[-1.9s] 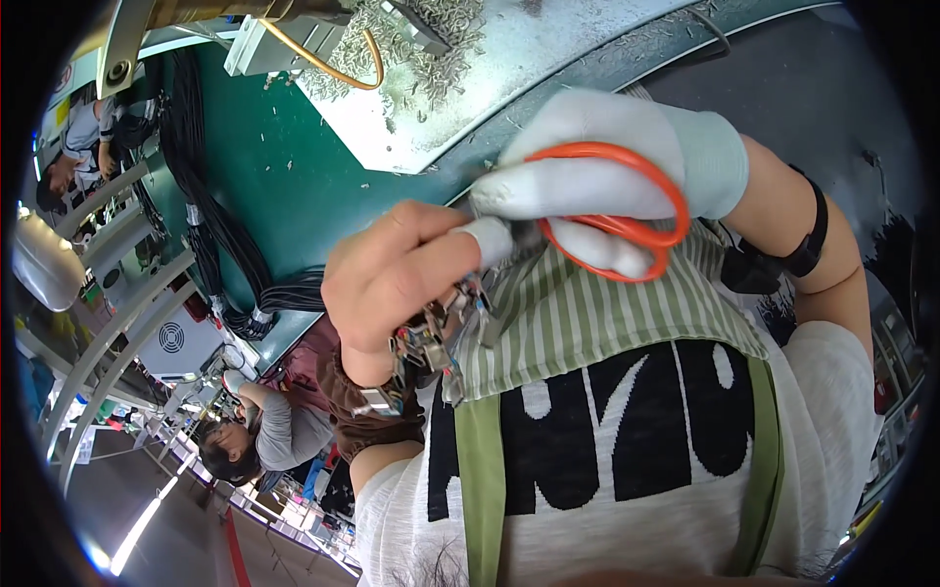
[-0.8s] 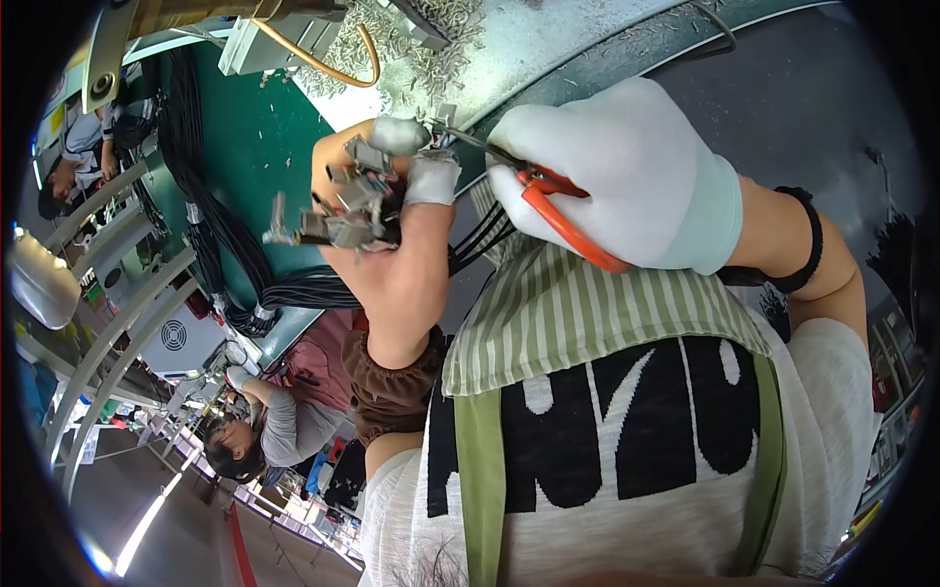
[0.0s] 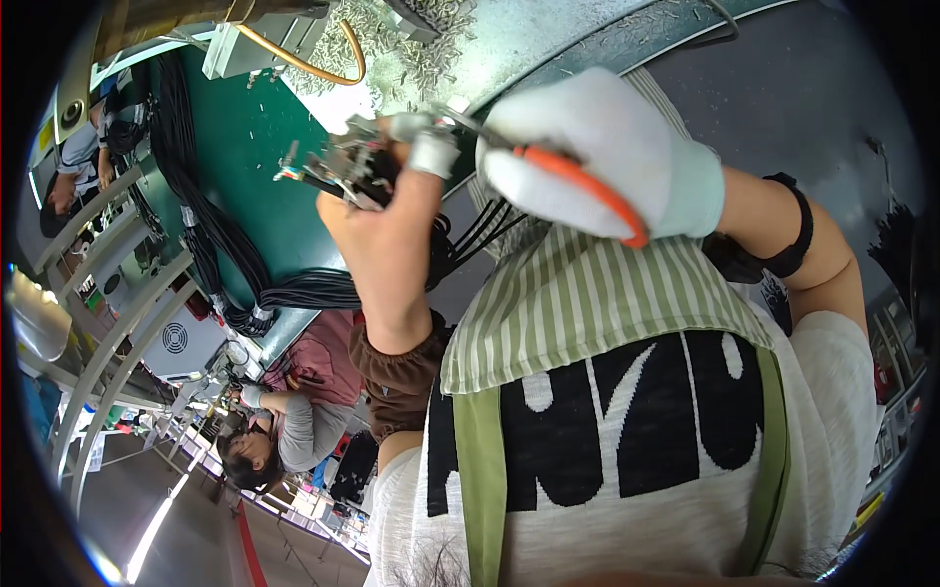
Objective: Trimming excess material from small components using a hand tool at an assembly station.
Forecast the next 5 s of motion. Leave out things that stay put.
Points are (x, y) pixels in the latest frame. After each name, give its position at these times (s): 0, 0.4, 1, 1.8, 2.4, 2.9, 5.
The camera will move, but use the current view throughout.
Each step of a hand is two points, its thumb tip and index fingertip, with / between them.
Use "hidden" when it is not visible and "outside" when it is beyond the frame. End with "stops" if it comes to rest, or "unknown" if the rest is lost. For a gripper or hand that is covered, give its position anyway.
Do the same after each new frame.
orange-handled scissors: (546, 161) (475, 3) outside (575, 47) (517, 126) (541, 166) outside
bundle of black cables with metal connectors: (367, 173) (354, 137) (357, 136) (333, 190) (379, 227) (384, 251) (345, 121)
left hand: (420, 137)/(402, 134) (358, 51)/(358, 85) (370, 61)/(357, 77) (357, 140)/(360, 133) (450, 203)/(416, 163) (457, 238)/(450, 180) (364, 49)/(357, 74)
right hand: (507, 159)/(523, 146) outside/(474, 21) (384, 2)/(444, 25) (472, 56)/(520, 46) (470, 135)/(516, 147) (488, 188)/(497, 175) (377, 6)/(446, 26)

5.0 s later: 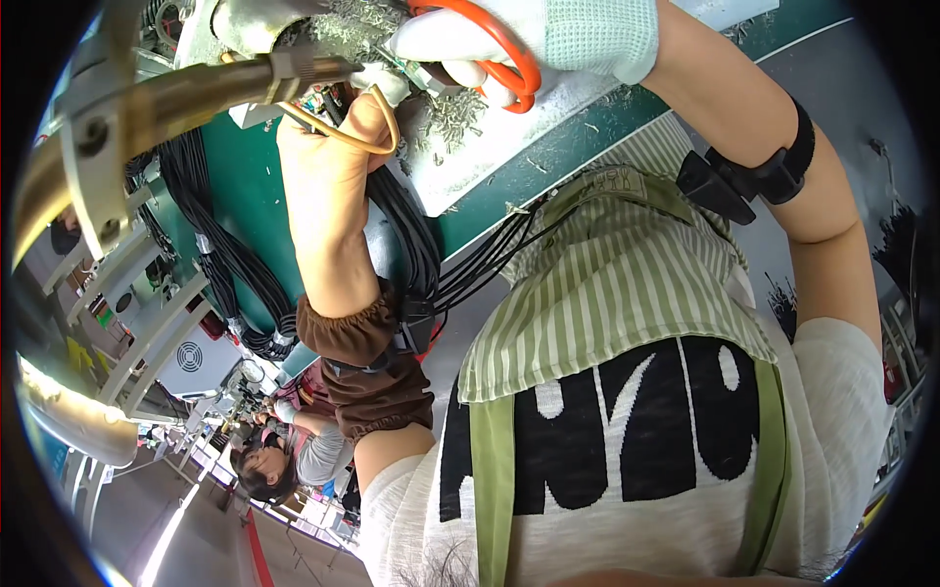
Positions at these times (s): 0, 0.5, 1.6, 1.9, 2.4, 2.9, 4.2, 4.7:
orange-handled scissors: (470, 23) (462, 21) (571, 164) (574, 181) (545, 207) (559, 230) (462, 26) (452, 25)
bundle of black cables with metal connectors: (361, 158) (364, 160) (408, 280) (479, 313) (379, 257) (379, 234) (362, 168) (366, 169)
left hand: (379, 86)/(371, 107) (383, 84)/(378, 97) (480, 240)/(422, 175) (494, 256)/(483, 235) (448, 247)/(440, 204) (454, 195)/(431, 170) (355, 82)/(363, 116) (375, 94)/(367, 109)
right hand: (392, 44)/(463, 66) (401, 49)/(459, 75) (517, 179)/(525, 214) (527, 206)/(587, 247) (514, 197)/(530, 171) (548, 218)/(549, 198) (391, 38)/(459, 55) (384, 46)/(450, 69)

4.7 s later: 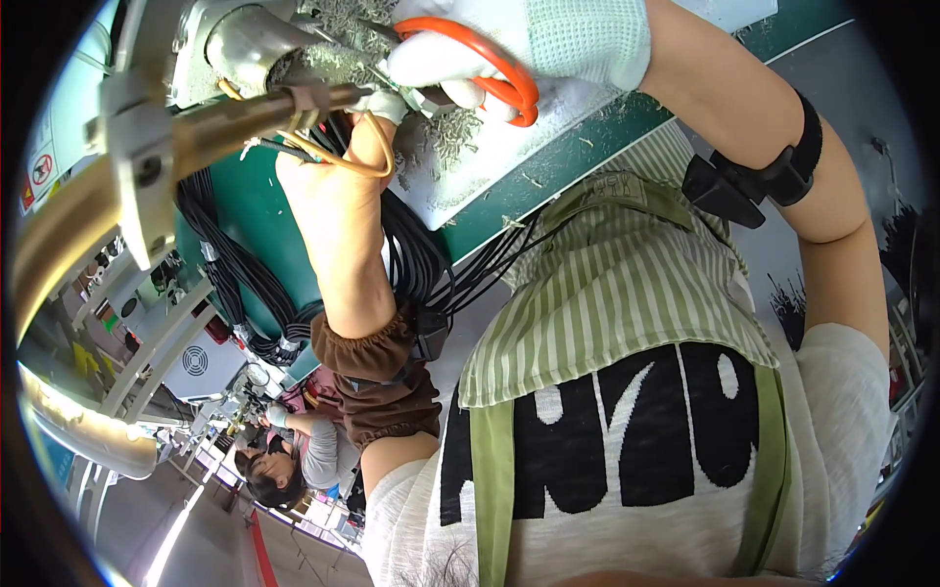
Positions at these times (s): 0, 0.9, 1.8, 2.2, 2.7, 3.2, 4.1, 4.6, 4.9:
orange-handled scissors: (455, 38) (591, 119) (563, 234) (543, 255) (568, 224) (567, 224) (470, 37) (462, 40) (454, 51)
bundle of black cables with metal connectors: (370, 179) (346, 247) (401, 287) (405, 255) (415, 210) (400, 214) (371, 173) stops
left hand: (378, 104)/(370, 119) (345, 186)/(352, 177) (480, 263)/(452, 232) (479, 258)/(469, 229) (493, 204)/(470, 176) (476, 187)/(455, 169) (371, 93)/(372, 98) (386, 101)/(363, 99) (384, 109)/(367, 107)
right hand: (388, 60)/(453, 83) (399, 108)/(443, 122) (531, 236)/(549, 217) (522, 254)/(518, 222) (572, 181)/(571, 162) (547, 208)/(570, 191) (408, 58)/(448, 75) (393, 52)/(450, 76) (387, 72)/(443, 101)

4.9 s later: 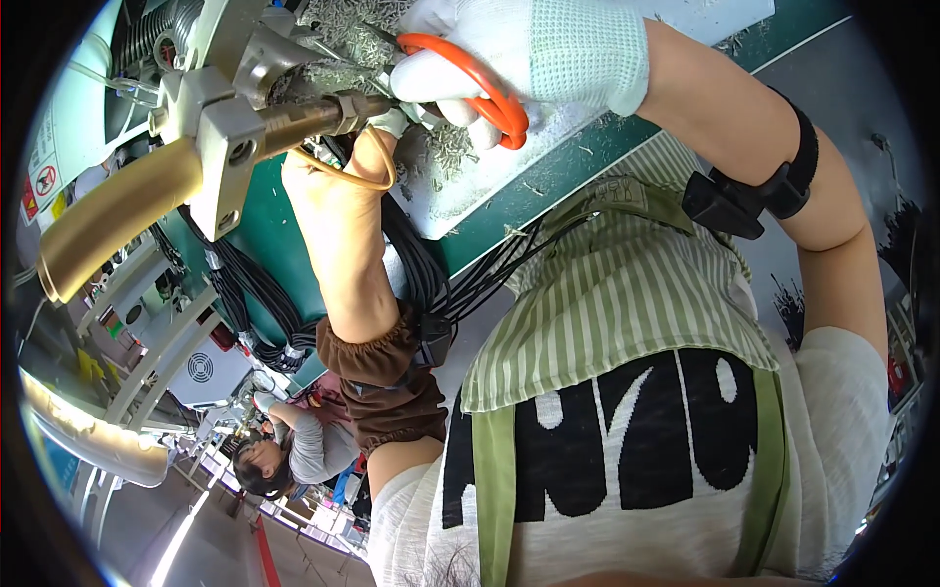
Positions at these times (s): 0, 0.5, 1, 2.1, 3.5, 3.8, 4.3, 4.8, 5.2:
orange-handled scissors: (452, 59) (459, 47) (469, 244) (582, 206) (524, 264) (542, 255) (551, 257) (587, 184) (474, 59)
bundle of black cables with metal connectors: (373, 188) (366, 182) (398, 231) (493, 347) (374, 303) (383, 269) (387, 267) (380, 232) (381, 195)
left hand: (385, 118)/(368, 117) (362, 114)/(371, 126) (369, 206)/(411, 180) (515, 305)/(522, 268) (463, 276)/(427, 237) (458, 236)/(403, 195) (455, 225)/(410, 202) (406, 179)/(398, 177) (361, 104)/(380, 119)
right hand: (386, 81)/(442, 109) (396, 78)/(446, 97) (462, 229)/(475, 195) (518, 237)/(584, 280) (507, 269)/(510, 236) (546, 217)/(551, 206) (534, 244)/(539, 226) (539, 194)/(549, 178) (428, 105)/(469, 72)

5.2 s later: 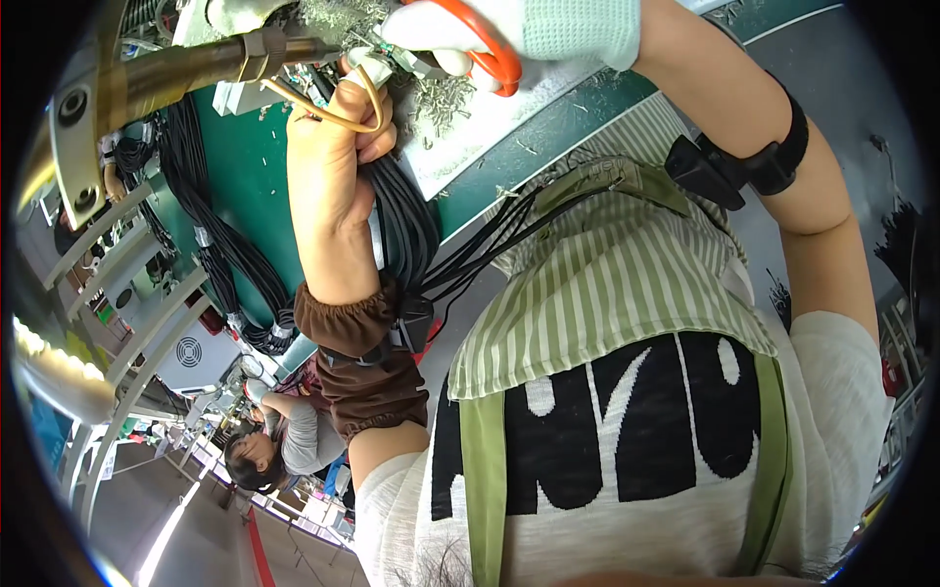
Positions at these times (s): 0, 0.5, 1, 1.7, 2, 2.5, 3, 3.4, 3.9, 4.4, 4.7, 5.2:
orange-handled scissors: (458, 18) outside (438, 11) (625, 177) (629, 212) (576, 207) (515, 166) (620, 228) (543, 260) (573, 238) (568, 227) (576, 202)
bundle of black cables with metal connectors: (367, 158) (366, 159) (369, 163) (392, 189) (411, 204) (421, 213) (440, 240) (483, 333) (383, 255) (392, 240) (389, 220) (388, 200)
left hand: (349, 67)/(369, 86) (342, 70)/(372, 89) (345, 84)/(366, 101) (441, 185)/(459, 173) (461, 205)/(479, 191) (467, 201)/(488, 191) (489, 215)/(489, 184) (517, 305)/(529, 282) (431, 224)/(427, 195) (468, 200)/(451, 175) (457, 194)/(440, 172) (435, 165)/(432, 159)
right hand: (412, 59)/(454, 31) (374, 13)/(446, 39) (377, 51)/(450, 61) (604, 214)/(622, 229) (623, 244)/(644, 239) (565, 248)/(595, 219) (492, 174)/(552, 149) (569, 260)/(586, 275) (504, 231)/(508, 205) (563, 209)/(565, 189) (542, 211)/(550, 191) (527, 202)/(551, 183)

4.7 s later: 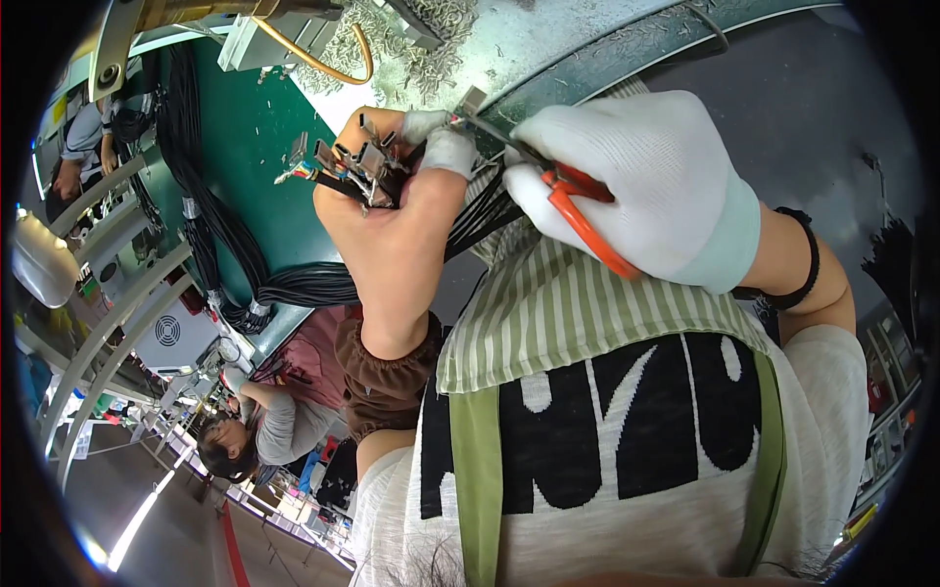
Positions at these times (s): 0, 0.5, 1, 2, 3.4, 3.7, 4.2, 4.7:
orange-handled scissors: (564, 194) (574, 169) outside outside (562, 153) (517, 158) (536, 177) (539, 187)
bundle of black cables with metal connectors: (376, 179) (377, 161) (357, 126) (343, 99) (414, 248) (353, 214) (378, 180) (363, 169)
left hand: (449, 156)/(433, 132) (428, 127)/(425, 122) (363, 44)/(364, 56) (356, 39)/(341, 42) (460, 230)/(441, 193) (432, 192)/(410, 148) (457, 164)/(423, 131) (436, 139)/(418, 124)
right hand: (537, 177)/(546, 155) (522, 164)/(548, 150) (424, 6)/(478, 12) outside/(413, 5) (501, 203)/(529, 211) (505, 141)/(512, 125) (545, 123)/(547, 111) (507, 181)/(533, 158)

